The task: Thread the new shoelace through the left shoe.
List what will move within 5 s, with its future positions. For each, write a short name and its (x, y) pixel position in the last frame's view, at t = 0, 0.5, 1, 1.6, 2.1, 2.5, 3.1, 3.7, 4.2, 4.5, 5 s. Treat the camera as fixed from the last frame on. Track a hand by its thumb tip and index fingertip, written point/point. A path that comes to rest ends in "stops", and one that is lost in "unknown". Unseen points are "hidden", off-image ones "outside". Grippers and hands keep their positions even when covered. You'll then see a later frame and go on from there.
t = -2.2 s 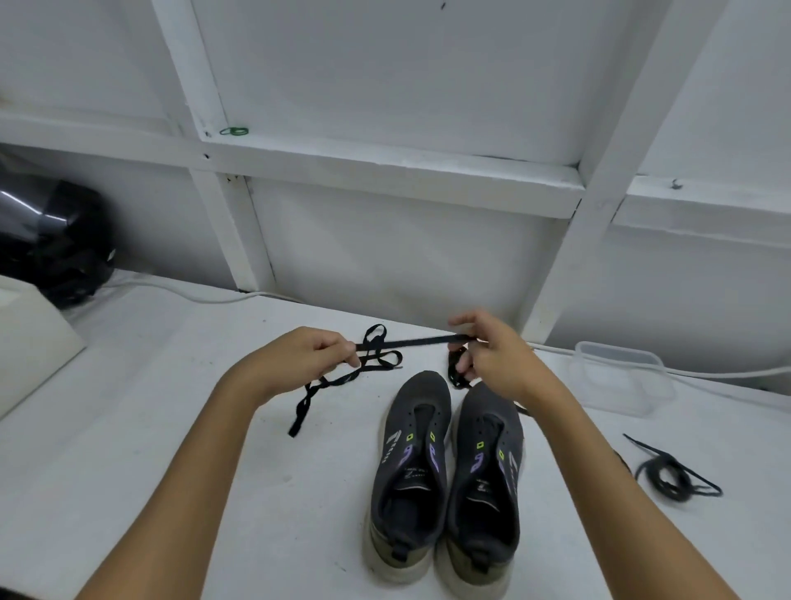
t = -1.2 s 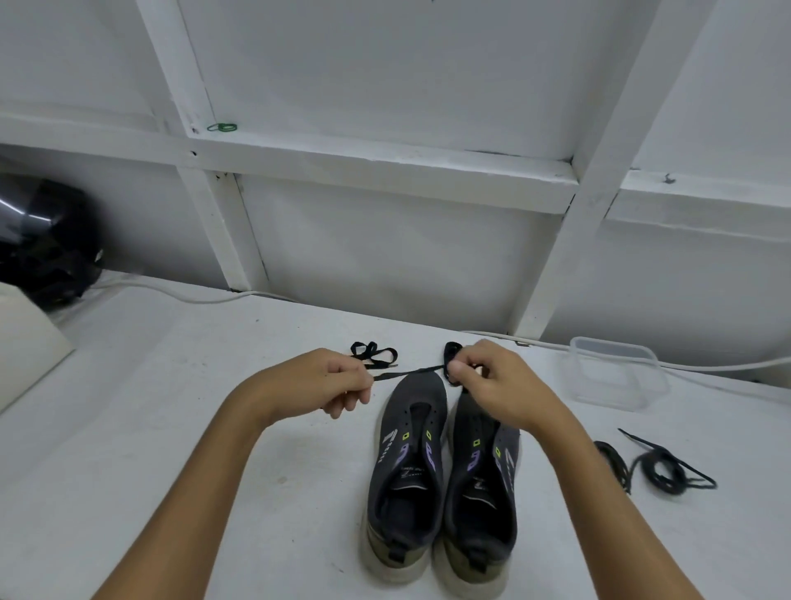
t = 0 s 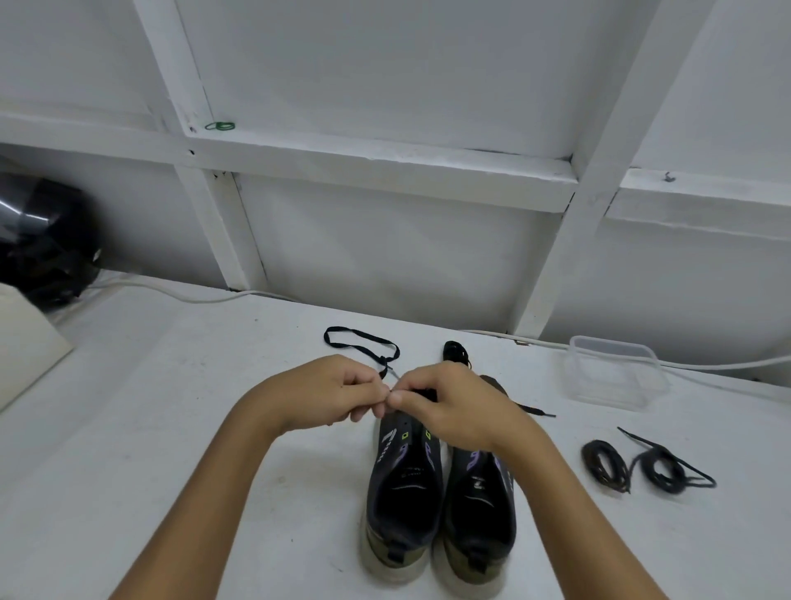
flat black shoelace: (386, 366) (380, 403) (388, 396) (378, 402) (385, 402) (399, 390) (381, 414) (403, 386) (390, 377) (359, 370) (391, 413)
dark gray left sneaker: (405, 473) (405, 473) (405, 473) (405, 473) (405, 473) (405, 473) (405, 473) (405, 473) (394, 457) (359, 439) (352, 441)
left hand: (388, 389)/(381, 419) (381, 400)/(376, 430) (380, 391)/(373, 421) (375, 392)/(364, 423) (379, 394)/(370, 427) (316, 390)/(311, 422) (360, 395)/(358, 424) (361, 400)/(372, 419) (353, 384)/(365, 386) (321, 362)/(327, 365) (328, 389)/(327, 382)
right hand: (387, 394)/(383, 409) (382, 407)/(373, 412) (389, 402)/(384, 396) (375, 406)/(382, 427) (388, 405)/(381, 409) (486, 389)/(485, 409) (412, 416)/(410, 399) (438, 377)/(449, 392) (411, 408)/(429, 422) (375, 396)/(390, 401) (361, 366)/(356, 352)

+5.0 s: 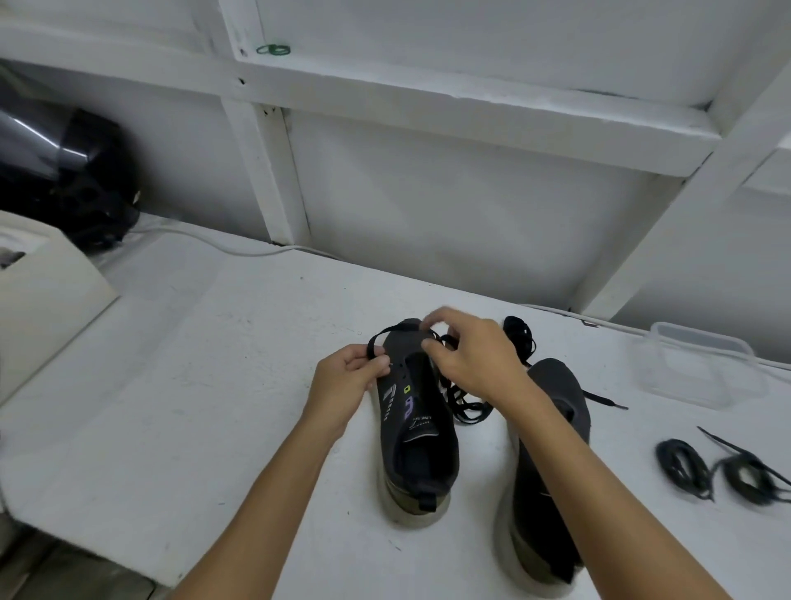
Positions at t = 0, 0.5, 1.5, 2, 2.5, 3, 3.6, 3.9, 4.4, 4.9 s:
flat black shoelace: (455, 393) (460, 413) (463, 414) (465, 416) (466, 400) (469, 383) (469, 388) (469, 391) (466, 398) (466, 403)
left hand: (386, 361)/(384, 353) (393, 363)/(391, 362) (391, 364)/(395, 352) (402, 361)/(397, 353) (416, 364)/(410, 335) (412, 354)/(415, 355) (417, 361)/(421, 358) (419, 361)/(423, 358) stops
right hand: (425, 341)/(420, 326) (411, 369)/(400, 365) (409, 366)/(404, 370) (414, 362)/(412, 364) (435, 341)/(439, 361) (478, 347)/(460, 334) (457, 345)/(443, 331) (449, 358)/(441, 348) (449, 351)/(444, 352) (448, 345)/(440, 348)

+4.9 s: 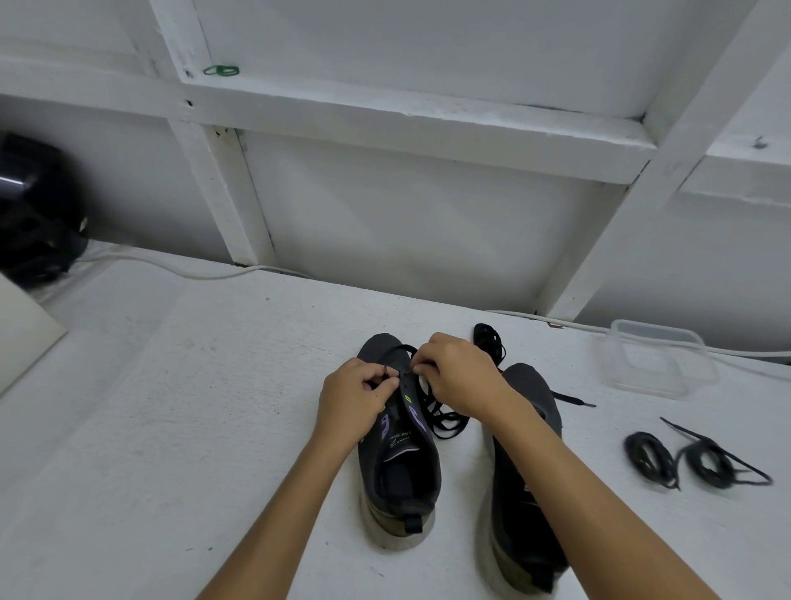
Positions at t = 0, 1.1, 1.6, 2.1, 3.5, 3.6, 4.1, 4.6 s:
flat black shoelace: (440, 416) (438, 422) (421, 362) (423, 364) (447, 420) (449, 420) (449, 411) (448, 402)
left hand: (395, 378)/(400, 373) (398, 376)/(397, 374) (386, 377)/(388, 381) (372, 365)/(381, 373) (412, 396)/(380, 357) (416, 395)/(379, 356) (413, 402)/(373, 359) (411, 401)/(361, 360)
right hand: (418, 359)/(411, 362) (416, 380)/(406, 377) (405, 403)/(413, 408) (408, 399)/(418, 403) (385, 361)/(379, 363) (385, 360)/(379, 361) (390, 341)/(386, 360) (400, 274)/(394, 293)

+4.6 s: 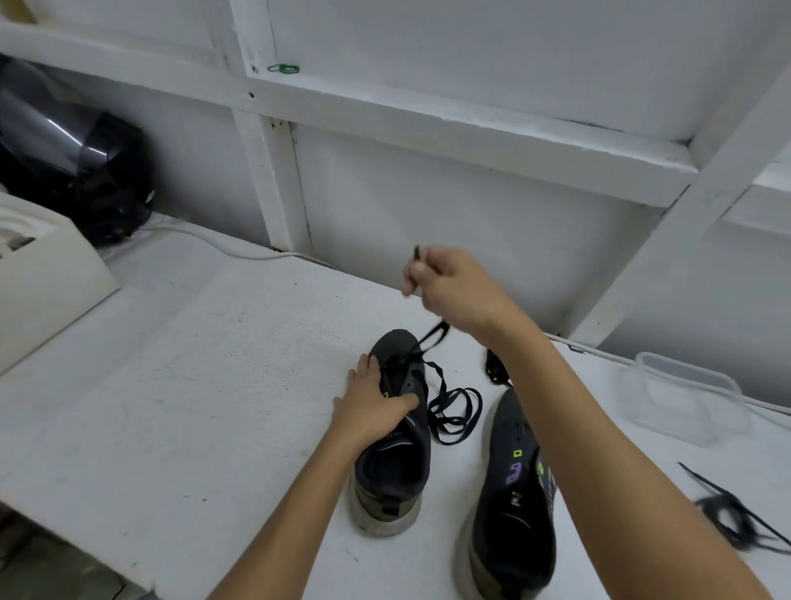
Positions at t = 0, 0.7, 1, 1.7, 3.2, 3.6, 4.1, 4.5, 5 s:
flat black shoelace: (445, 398) (427, 367) (422, 292) (435, 407) (429, 287) (414, 316) (387, 330) (375, 321) (407, 331)
left hand: (413, 397)/(372, 351) (414, 398)/(373, 353) (414, 400)/(374, 352) (416, 399)/(381, 358) (415, 394)/(376, 349) (393, 329)/(391, 346) (376, 320)/(389, 331) (379, 296)/(393, 295) (386, 365)/(397, 357)
right hand: (416, 268)/(408, 284) (400, 278)/(406, 306) (455, 194)/(440, 229) (386, 359)/(411, 368) (422, 199)/(426, 226) (416, 253)/(425, 264) (387, 361)/(381, 359) (392, 342)/(376, 350) (414, 321)/(399, 341)

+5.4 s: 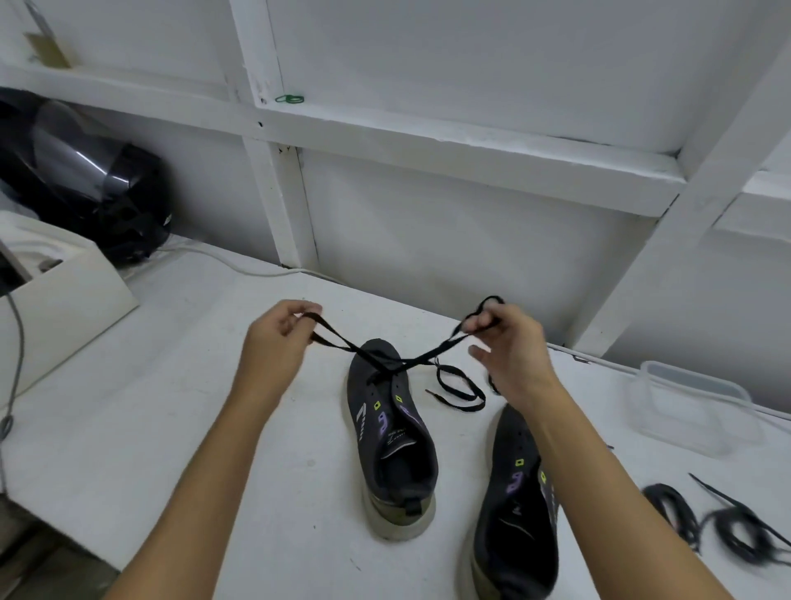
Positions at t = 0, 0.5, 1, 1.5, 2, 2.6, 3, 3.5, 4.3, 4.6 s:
flat black shoelace: (426, 356) (401, 367) (429, 423) (401, 345) (405, 356) (409, 373) (435, 435) (436, 435) (441, 437) (444, 439)
left hand: (308, 317)/(319, 310) (267, 316)/(268, 344) (354, 348)/(343, 366) (325, 344)/(326, 374) (331, 368)/(336, 388) (328, 421)/(335, 423) (357, 394)/(359, 381) (362, 389)/(362, 380) (391, 418)/(385, 388) (361, 403)/(368, 378)
right hand: (485, 307)/(484, 323) (480, 351)/(477, 379) (372, 365)/(369, 336) (459, 338)/(450, 321) (437, 312)/(429, 320) (457, 330)/(462, 310) (394, 385)/(384, 391) (380, 396)/(372, 389) (381, 384)/(379, 395) (395, 374)/(393, 385)

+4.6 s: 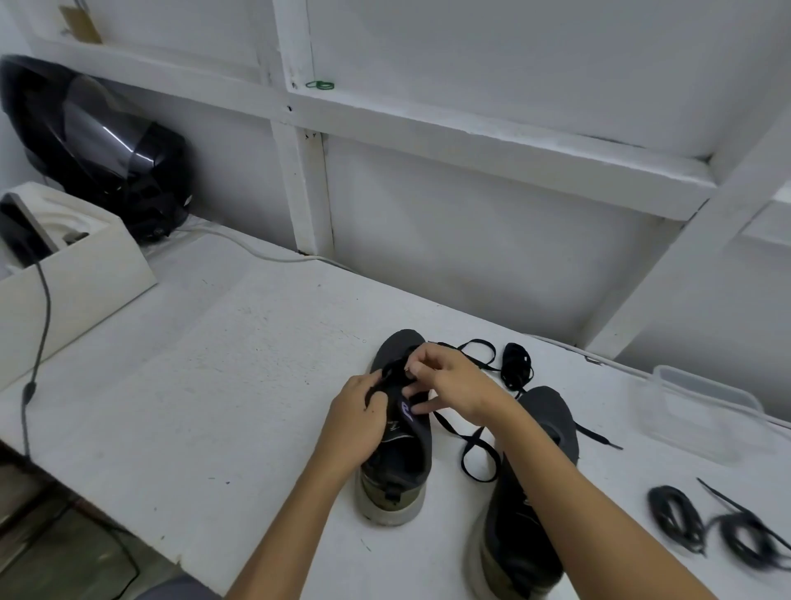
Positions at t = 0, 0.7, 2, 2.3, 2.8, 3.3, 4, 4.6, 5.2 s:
flat black shoelace: (457, 429) (472, 437) (472, 434) (471, 441) (455, 367) (413, 375) (456, 366) (420, 373) (453, 382)
left hand: (376, 389)/(383, 365) (382, 376)/(389, 367) (425, 412)/(404, 386) (424, 413)/(408, 401) (421, 412)/(405, 403) (420, 412)/(404, 402) (424, 409)/(404, 390) (309, 346)/(315, 354) (417, 366)/(427, 346)
right hand: (412, 363)/(409, 374) (420, 393)/(422, 399) (426, 390)/(426, 378) (420, 378)/(415, 366) (499, 307)/(489, 317) (421, 381)/(412, 379) (461, 307)/(464, 317) (450, 348)/(460, 316) (455, 359)/(458, 375)

